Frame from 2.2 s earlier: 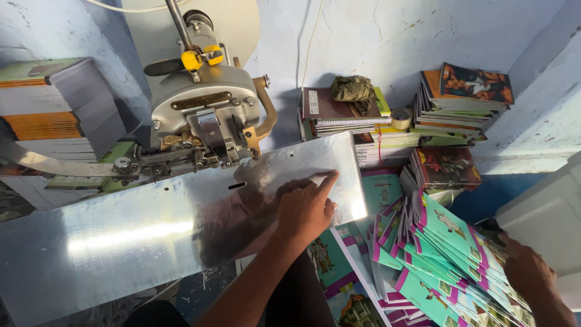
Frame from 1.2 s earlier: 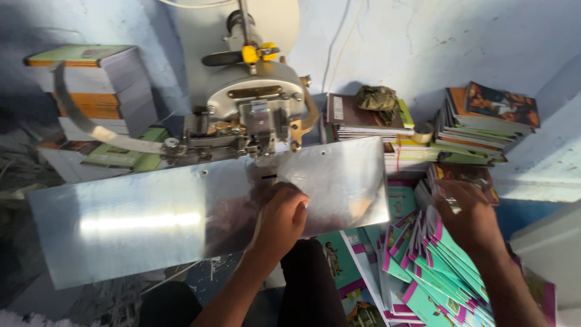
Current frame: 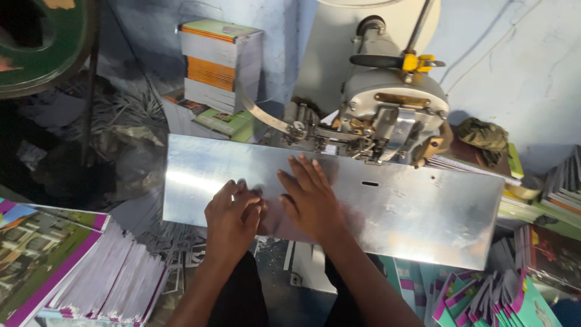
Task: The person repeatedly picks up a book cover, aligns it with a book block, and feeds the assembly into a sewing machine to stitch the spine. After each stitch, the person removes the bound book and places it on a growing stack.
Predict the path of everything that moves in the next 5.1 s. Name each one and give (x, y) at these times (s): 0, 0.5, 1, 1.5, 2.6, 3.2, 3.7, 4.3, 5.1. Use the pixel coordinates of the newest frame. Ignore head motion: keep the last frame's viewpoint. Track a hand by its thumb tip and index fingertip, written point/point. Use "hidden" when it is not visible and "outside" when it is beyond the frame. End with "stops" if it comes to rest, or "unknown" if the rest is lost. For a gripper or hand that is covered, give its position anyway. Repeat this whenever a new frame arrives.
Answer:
teal and purple book cover with inner pages: (27, 254) (27, 254) (27, 254) outside outside outside outside outside outside
left hand: (255, 207)/(254, 196) (211, 220)/(207, 206) (132, 252)/(127, 243) (33, 299)/(19, 316) (91, 301)/(96, 297) (103, 310)/(99, 308) (88, 294)/(76, 280) (136, 234)/(143, 219) (125, 236)/(121, 228)
right hand: (282, 198)/(281, 172) (238, 188)/(236, 154) (235, 190)/(233, 155) (233, 191)/(232, 158) (101, 285)/(129, 258) (143, 272)/(141, 269) (152, 273)/(153, 263) (153, 272)/(154, 257) (149, 274)/(141, 249)

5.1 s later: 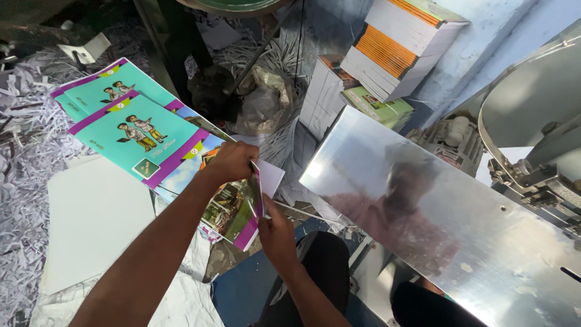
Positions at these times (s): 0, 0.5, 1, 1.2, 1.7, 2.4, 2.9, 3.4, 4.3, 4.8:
teal and purple book cover with inner pages: (177, 162) (183, 158) (220, 164) (237, 170) (283, 186) (311, 189) (314, 191) (318, 184) (300, 182) (289, 186)
left hand: (248, 170)/(248, 162) (254, 157)/(253, 152) (295, 157)/(292, 152) (312, 167)/(314, 159) (295, 155)/(297, 146) (236, 90)/(218, 120) (235, 133)/(224, 135) (164, 135)/(179, 127) (166, 85)/(162, 74) (159, 81)/(154, 70)
right hand: (262, 219)/(264, 192) (257, 214)/(259, 203) (299, 220)/(296, 220) (323, 227)/(319, 226) (387, 257)/(384, 257) (435, 278)/(430, 271) (436, 276)/(428, 268) (430, 302)/(438, 270) (499, 287)/(487, 268) (495, 302)/(482, 280)

